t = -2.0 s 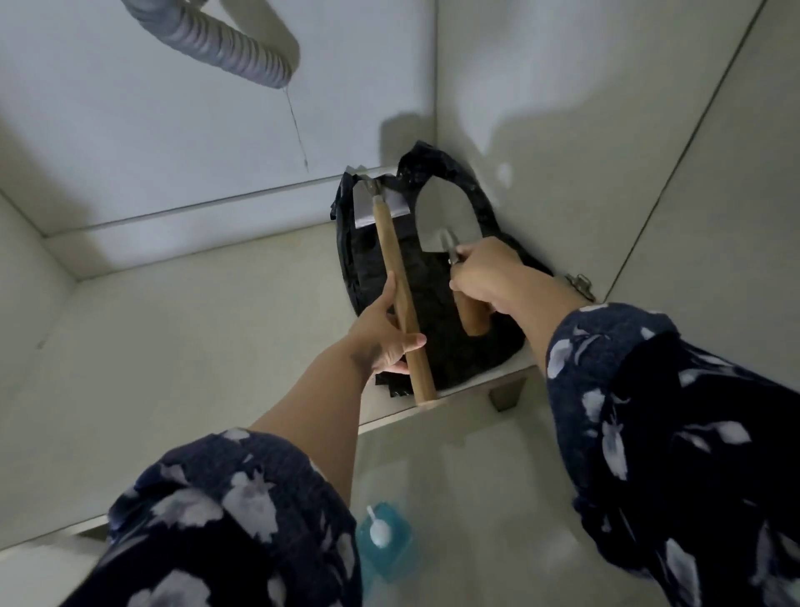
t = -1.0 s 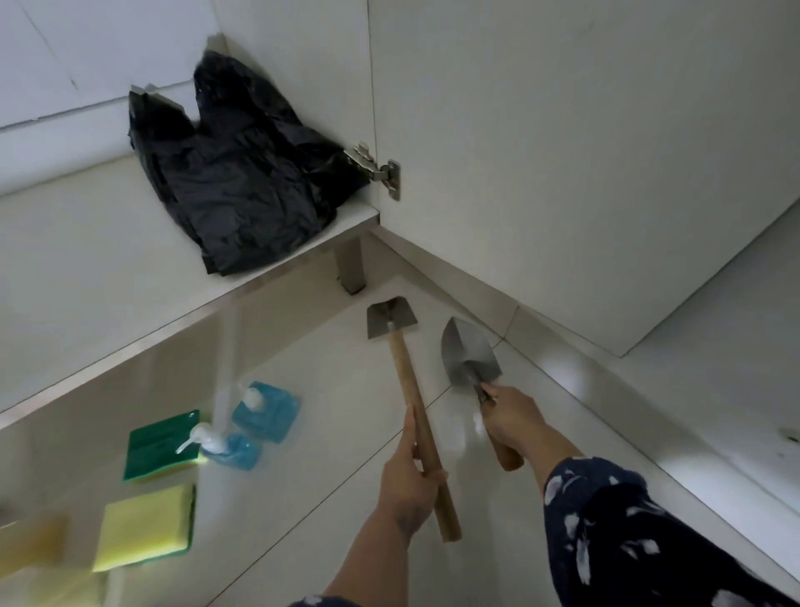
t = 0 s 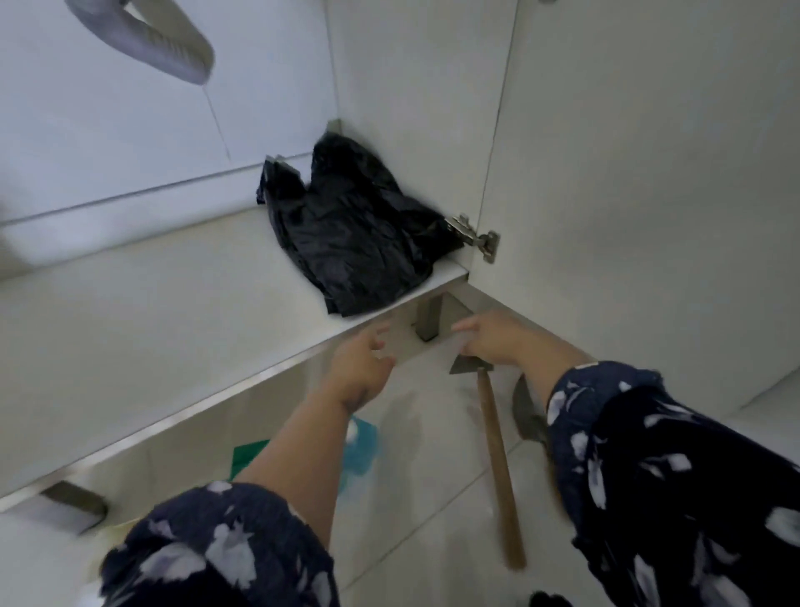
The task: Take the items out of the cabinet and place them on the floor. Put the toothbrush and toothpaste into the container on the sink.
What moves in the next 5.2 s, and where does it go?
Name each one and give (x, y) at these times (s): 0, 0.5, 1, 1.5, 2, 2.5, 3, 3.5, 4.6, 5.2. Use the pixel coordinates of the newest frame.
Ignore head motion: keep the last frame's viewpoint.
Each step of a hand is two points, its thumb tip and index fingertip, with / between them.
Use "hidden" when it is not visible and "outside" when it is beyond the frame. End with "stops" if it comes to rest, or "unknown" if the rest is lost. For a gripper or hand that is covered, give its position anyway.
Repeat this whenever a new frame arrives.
black plastic bag: (356, 232) (356, 232) (347, 265) (392, 321) (497, 457) (549, 559) (532, 558) (528, 424) stops
left hand: (393, 357)/(389, 325) (333, 246)/(312, 234) (323, 257)/(303, 235) (351, 297)/(327, 257) (496, 493)/(457, 425) outside/(535, 555) outside/(488, 603) outside outside outside
right hand: (457, 345)/(450, 325) (381, 221)/(378, 200) (360, 246)/(363, 219) (400, 284)/(401, 238) (575, 490)/(564, 413) outside/(634, 573) outside outside outside outside

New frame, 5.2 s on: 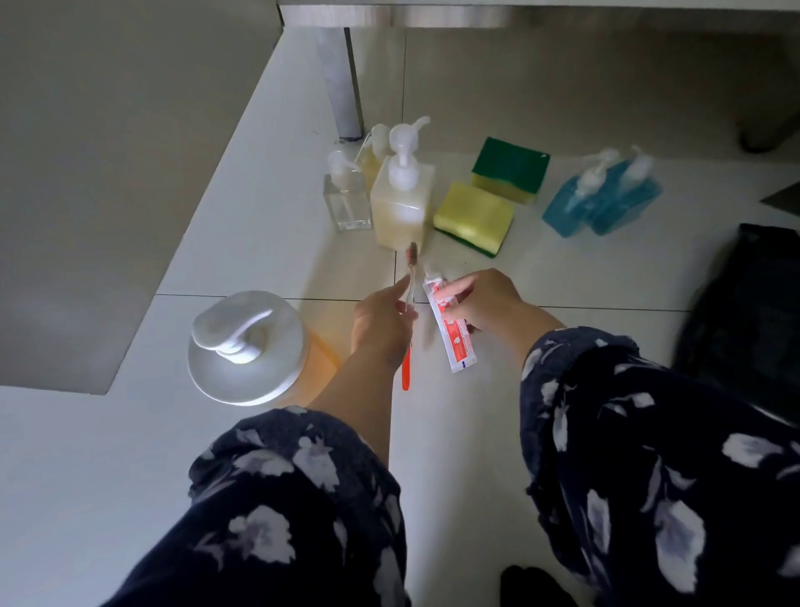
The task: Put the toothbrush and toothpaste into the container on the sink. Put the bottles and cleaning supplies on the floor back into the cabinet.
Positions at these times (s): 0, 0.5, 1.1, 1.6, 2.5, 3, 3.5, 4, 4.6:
red toothbrush: (409, 319) (433, 265) hidden hidden hidden hidden hidden hidden hidden
red and white toothpaste tube: (450, 325) (523, 273) hidden hidden hidden hidden hidden hidden hidden
left hand: (408, 304)/(404, 272) (433, 247)/(415, 181) unknown
right hand: (454, 310)/(435, 297) (521, 236)/(493, 179) unknown

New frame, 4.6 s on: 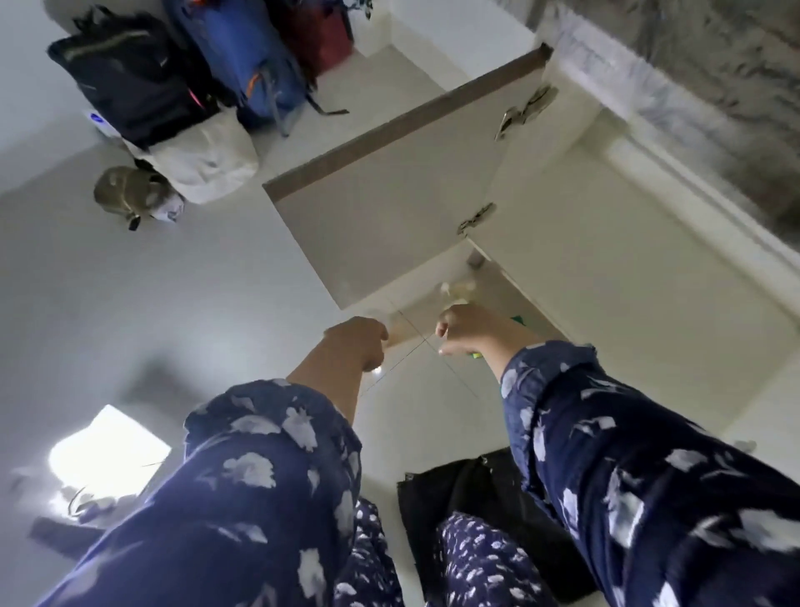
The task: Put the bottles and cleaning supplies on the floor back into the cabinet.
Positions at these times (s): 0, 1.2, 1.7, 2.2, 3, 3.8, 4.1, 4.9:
large orange pump bottle: (394, 338) (373, 325) (430, 300) (510, 269) (563, 192) (566, 176) stops
left hand: (371, 346)/(386, 328) (388, 344)/(362, 320) (437, 317)/(411, 287) (513, 286)/(497, 247) (538, 269)/(524, 228) (538, 268)/(523, 230) (521, 273)/(521, 237) (443, 299)/(445, 277)
right hand: (444, 349)/(446, 343) (364, 342)/(374, 308) (418, 296)/(434, 271) (503, 266)/(530, 240) (558, 185)/(591, 164) (551, 210)/(591, 187) (535, 249)/(542, 240) (479, 314)/(481, 301)

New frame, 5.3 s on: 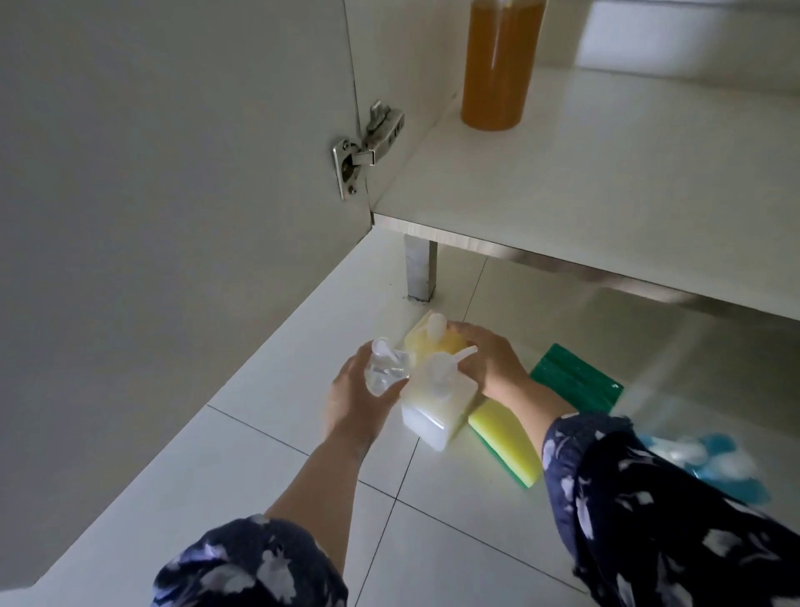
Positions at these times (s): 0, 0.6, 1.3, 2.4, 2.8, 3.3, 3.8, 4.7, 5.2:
small clear pump bottle: (385, 368) (373, 371) (466, 191) (561, 98) (558, 90) stops
small yellow pump bottle: (434, 338) (488, 356) (571, 184) (597, 120) stops
small blue pump bottle: (675, 453) (675, 453) (675, 453) (675, 453) (675, 453) (675, 453) (675, 453) (695, 409) (600, 166)
small blue pump bottle: (731, 469) (731, 469) (731, 469) (731, 469) (731, 469) (731, 469) (731, 469) outside outside
left hand: (407, 381)/(385, 344) (394, 386)/(377, 357) (498, 201)/(427, 128) (551, 119)/(555, 57) (543, 135)/(534, 86) (631, 221)/(641, 227) (724, 462)/(696, 391) (725, 451)/(718, 379) (640, 170)/(612, 96)
right hand: (450, 364)/(447, 326) (490, 380)/(502, 327) (589, 191)/(610, 121) (600, 139)/(637, 78) (605, 137)/(667, 62) (660, 246)/(653, 239) outside (799, 474)/outside (786, 216)/outside

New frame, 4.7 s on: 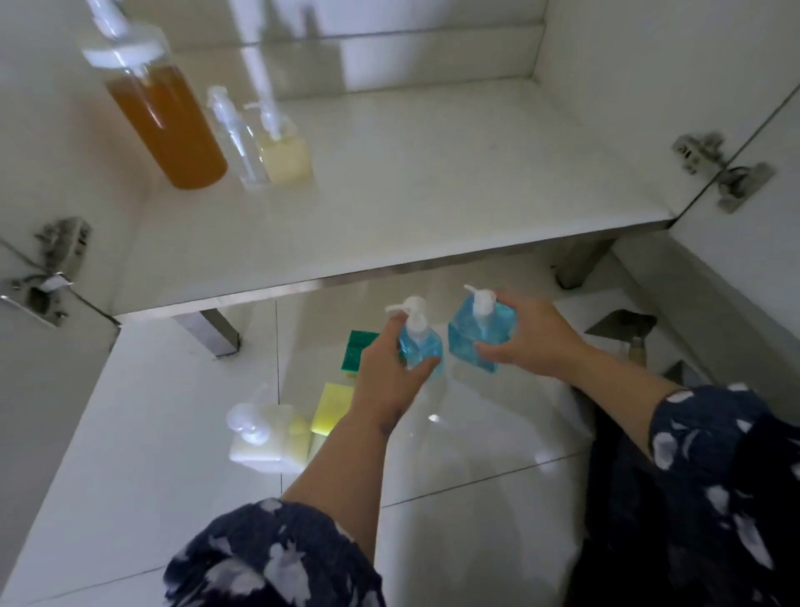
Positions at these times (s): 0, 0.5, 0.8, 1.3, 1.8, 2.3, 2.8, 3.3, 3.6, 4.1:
small blue pump bottle: (419, 340) (254, 225) (264, 204) (242, 171) (235, 162) stops
small blue pump bottle: (481, 330) (370, 216) (327, 199) (285, 177) (273, 162) stops
yellow sponge with green underside: (332, 409) (332, 409) (332, 409) (332, 409) (332, 409) (332, 409) (332, 409) (332, 409) (357, 402) (384, 383)
green-topped yellow sponge: (359, 352) (359, 352) (359, 352) (359, 352) (359, 352) (359, 352) (359, 352) (359, 352) (372, 353) (422, 318)
left hand: (440, 358)/(421, 316) (274, 224)/(237, 172) (275, 209)/(250, 168) (242, 171)/(229, 142) (233, 163)/(221, 129) (244, 240)/(235, 214) (325, 354)/(318, 337) (385, 418)/(334, 389) (381, 422)/(338, 383) (403, 419)/(370, 347)
right hand: (475, 349)/(476, 301) (358, 228)/(356, 175) (321, 211)/(319, 162) (279, 185)/(270, 130) (268, 166)/(261, 130) (308, 235)/(302, 199) (363, 371)/(351, 340) (373, 382)/(361, 346) (384, 373)/(367, 342) (435, 345)/(411, 298)

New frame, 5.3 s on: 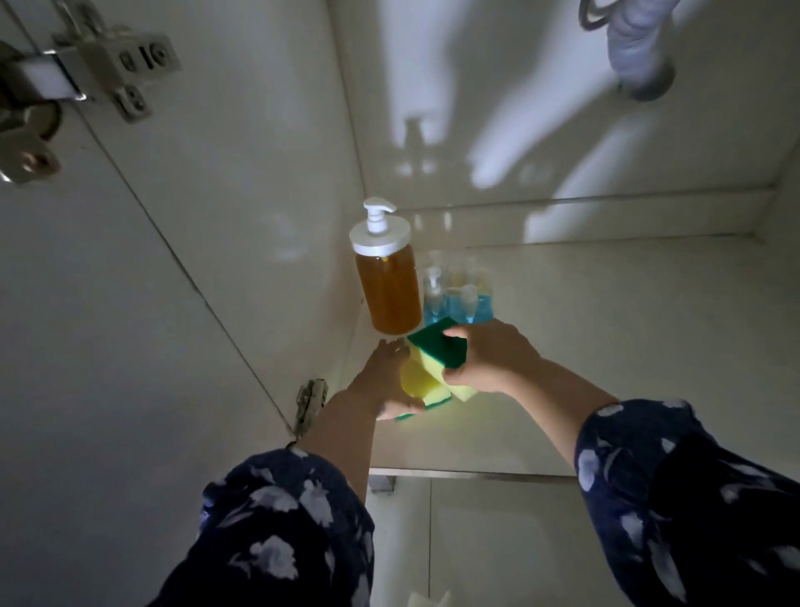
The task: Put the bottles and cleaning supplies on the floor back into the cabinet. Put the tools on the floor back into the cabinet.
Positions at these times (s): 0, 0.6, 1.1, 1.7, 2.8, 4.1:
green-topped yellow sponge: (441, 350) (402, 348) (409, 355) stops
square white pump bottle: (429, 599) (429, 599) (429, 599) (429, 599) (570, 438) (537, 317)
left hand: (428, 407)/(415, 343) (420, 437)/(367, 389) (410, 461)/(386, 422) outside (484, 446)/(478, 409) (516, 481)/(509, 424)
right hand: (443, 375)/(437, 325) (377, 369)/(411, 338) (427, 427)/(459, 384) outside (574, 456)/(568, 369) (614, 470)/(619, 438)

